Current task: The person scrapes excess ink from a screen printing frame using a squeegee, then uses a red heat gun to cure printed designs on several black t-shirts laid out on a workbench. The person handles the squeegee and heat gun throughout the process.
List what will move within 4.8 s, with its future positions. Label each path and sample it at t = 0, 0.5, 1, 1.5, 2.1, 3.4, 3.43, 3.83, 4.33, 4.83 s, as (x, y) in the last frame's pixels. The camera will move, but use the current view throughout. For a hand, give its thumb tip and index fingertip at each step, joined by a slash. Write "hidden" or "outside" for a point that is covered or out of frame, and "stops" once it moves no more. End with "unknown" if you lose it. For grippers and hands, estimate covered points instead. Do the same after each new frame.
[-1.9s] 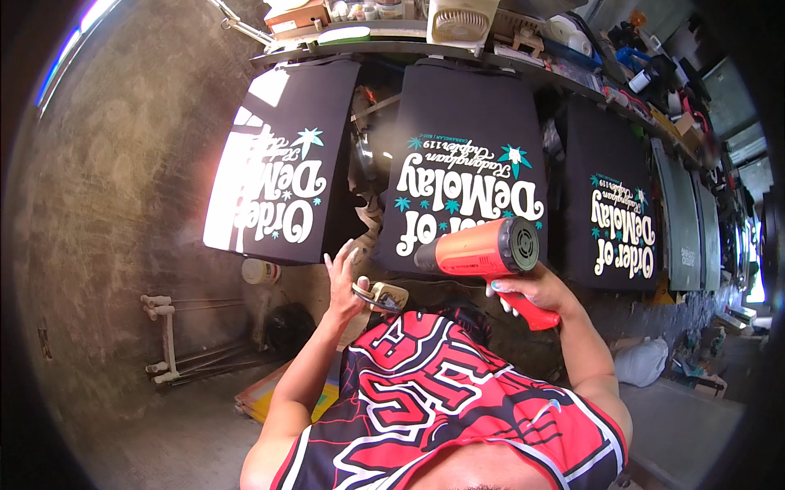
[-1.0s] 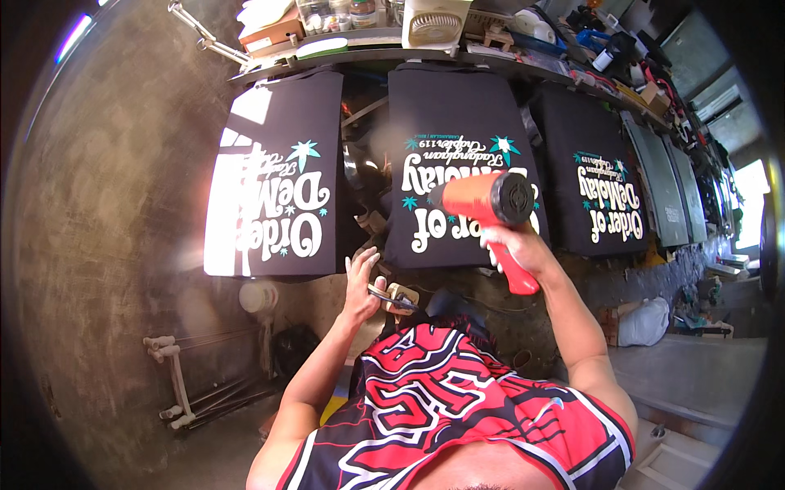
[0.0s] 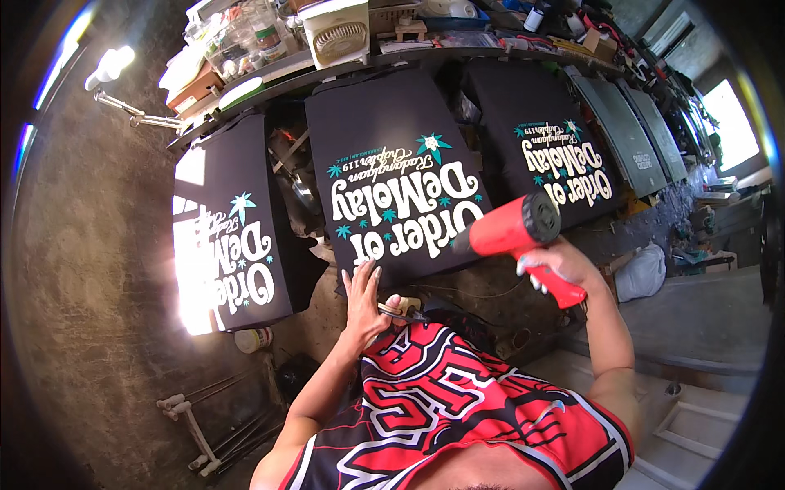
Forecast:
red heat gun: (509, 230) (519, 166) (508, 147) (485, 152) (465, 147) (355, 185) (355, 178) (373, 140) (418, 120) (437, 125)
small beige squeegee with dark edge: (402, 311) (417, 301) (419, 288) (418, 291) (378, 303) (348, 303) (349, 304) (354, 304) (359, 316) (387, 309)
left hand: (400, 297)/(378, 268) (412, 289)/(386, 260) (410, 278)/(379, 252) (408, 281)/(364, 257) (363, 293)/(321, 272) (342, 283)/(321, 250) (342, 283)/(321, 250) (345, 285)/(324, 253) (353, 300)/(324, 267) (384, 296)/(349, 262)
right hand: (528, 259)/(519, 257) (530, 191)/(526, 197) (522, 169)/(520, 180) (503, 173)/(496, 179) (480, 175)/(473, 178) (367, 203)/(372, 215) (368, 196)/(373, 209) (383, 156)/(386, 168) (425, 142)/(423, 150) (449, 141)/(446, 150)

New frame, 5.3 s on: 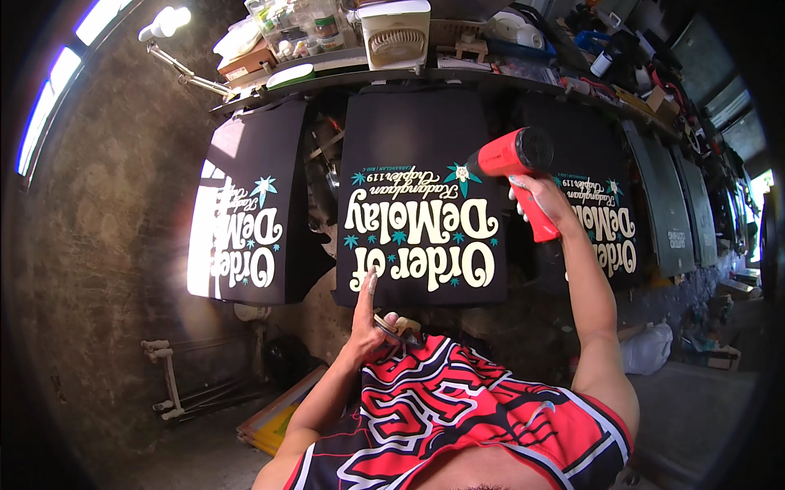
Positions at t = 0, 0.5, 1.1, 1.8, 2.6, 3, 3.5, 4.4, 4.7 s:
red heat gun: (510, 156) (511, 158) (506, 202) (448, 211) (412, 252) (472, 260) (538, 244) (460, 235) (338, 245)
small beige squeegee with dark edge: (400, 330) (407, 329) (404, 325) (381, 318) (372, 321) (400, 332) (409, 332) (375, 336) (320, 339)
left hand: (398, 316)/(375, 273) (406, 314)/(383, 272) (407, 313)/(382, 269) (376, 304)/(347, 275) (366, 309)/(338, 282) (399, 321)/(379, 284) (411, 324)/(396, 281) (373, 323)/(357, 283) (312, 324)/(294, 291)
right hand: (513, 177)/(511, 188) (515, 179)/(511, 189) (511, 238)/(502, 235) (466, 238)/(458, 237) (434, 273)/(429, 274) (494, 283)/(484, 278) (543, 279)/(535, 274) (477, 258)/(470, 258) (349, 271)/(348, 269)

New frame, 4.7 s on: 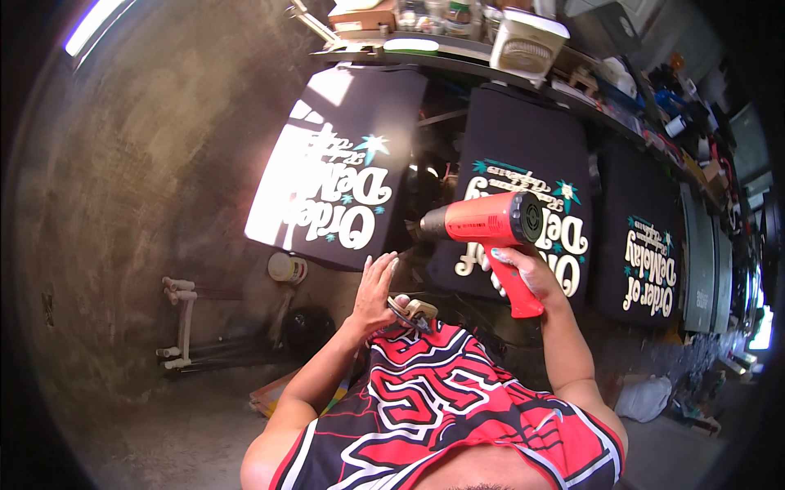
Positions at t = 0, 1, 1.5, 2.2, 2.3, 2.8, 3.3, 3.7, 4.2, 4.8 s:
red heat gun: (488, 220) (404, 206) (390, 216) (378, 169) (341, 188) (270, 210) (272, 181) (288, 118) (306, 121) (388, 140)
small beige squeegee with dark edge: (415, 314) (326, 292) (341, 287) (294, 267) (286, 264) (263, 260) (255, 255) (267, 254) (274, 255) (282, 257)
left hand: (410, 296)/(396, 257) (322, 274)/(314, 246) (333, 270)/(321, 243) (283, 251)/(274, 228) (277, 248)/(268, 224) (257, 244)/(249, 217) (252, 240)/(246, 214) (265, 238)/(256, 211) (268, 239)/(259, 213) (274, 242)/(268, 217)
right hand: (498, 248)/(488, 246) (405, 240)/(406, 244) (403, 244)/(400, 239) (371, 197)/(374, 199) (338, 220)/(342, 218) (269, 230)/(279, 227) (267, 207)/(275, 205) (283, 140)/(287, 145) (312, 136)/(317, 140) (388, 163)/(393, 172)

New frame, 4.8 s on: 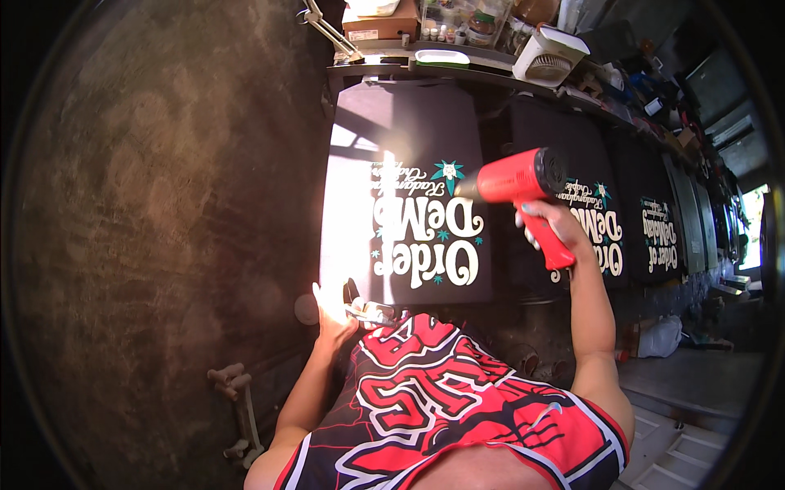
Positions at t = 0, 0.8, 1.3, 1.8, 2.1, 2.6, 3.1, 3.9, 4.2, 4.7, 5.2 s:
red heat gun: (515, 180) (524, 221) (530, 266) (526, 220) (469, 245) (415, 184) (457, 162) (537, 280) (618, 313) (642, 328) (596, 284)
small beige squeegee with dark edge: (374, 315) (388, 319) (389, 321) (388, 321) (380, 316) (366, 316) (370, 316) (416, 331) (495, 333) (550, 339) (515, 332)
left hand: (356, 300)/(341, 273) (374, 304)/(357, 278) (379, 307)/(357, 278) (377, 304)/(357, 274) (364, 303)/(343, 273) (356, 301)/(333, 274) (359, 304)/(338, 274) (422, 324)/(421, 296) (493, 332)/(499, 309) (544, 336)/(554, 314) (509, 321)/(501, 301)
right hand: (527, 205)/(520, 211) (539, 252)/(528, 249) (549, 292)/(541, 292) (531, 250)/(523, 252) (490, 277)/(481, 267) (431, 211)/(424, 214) (458, 187)/(453, 201) (543, 313)/(532, 302) (620, 343)/(605, 330) (638, 356)/(629, 337) (607, 312)/(590, 301)

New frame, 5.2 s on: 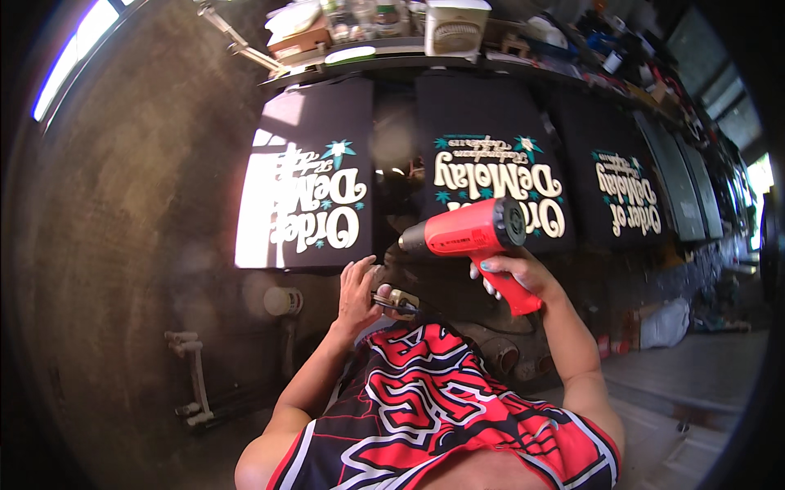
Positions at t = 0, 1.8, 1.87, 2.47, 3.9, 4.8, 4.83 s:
red heat gun: (469, 232) (265, 216) (263, 224) (244, 141) (346, 114) (367, 152) (369, 153)
small beige squeegee with dark edge: (399, 303) (256, 292) (254, 291) (259, 288) (293, 285) (304, 291) (304, 291)
left hand: (388, 289)/(378, 267) (251, 277)/(228, 258) (248, 277)/(225, 259) (250, 275)/(227, 255) (279, 270)/(261, 252) (294, 278)/(279, 253) (294, 278)/(279, 252)
right hand: (489, 266)/(473, 257) (270, 242)/(277, 238) (266, 246)/(272, 242) (248, 166)/(251, 168) (348, 131)/(351, 144) (378, 168)/(384, 178) (380, 166)/(385, 176)

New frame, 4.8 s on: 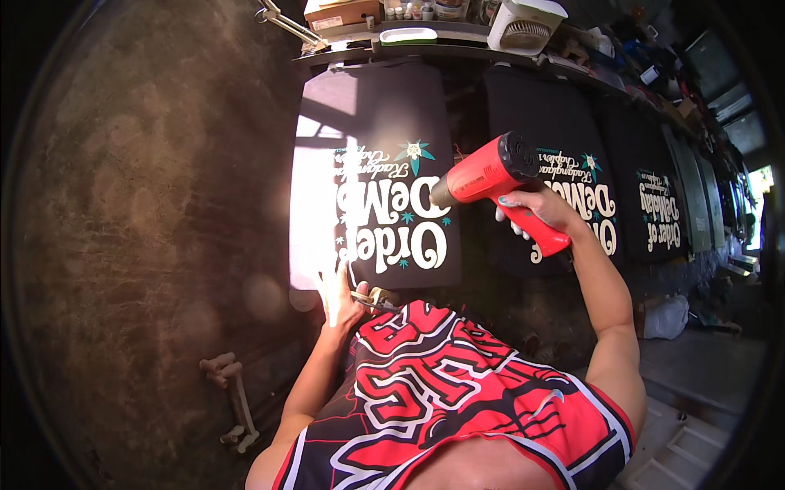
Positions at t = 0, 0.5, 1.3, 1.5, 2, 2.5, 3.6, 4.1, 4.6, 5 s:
red heat gun: (487, 173) (506, 200) (370, 240) (326, 230) (359, 181) (431, 232) (636, 302) (647, 362) (657, 367) (679, 321)
small beige squeegee with dark edge: (378, 300) (380, 298) (351, 303) (339, 303) (343, 298) (343, 306) (492, 300) (586, 320) (597, 307) (612, 295)
left hand: (365, 287)/(343, 259) (366, 283)/(342, 250) (336, 287)/(296, 267) (325, 284)/(286, 268) (326, 282)/(297, 259) (333, 290)/(309, 261) (486, 304)/(475, 303) (580, 326)/(567, 328) (597, 320)/(591, 318) (613, 312)/(604, 305)
right hand: (506, 194)/(501, 199) (519, 238)/(514, 238) (391, 266)/(388, 263) (341, 248)/(343, 249) (373, 195)/(370, 197) (450, 258)/(447, 260) (625, 328)/(617, 307) (633, 375)/(632, 360) (644, 378)/(644, 364) (669, 335)/(667, 324)

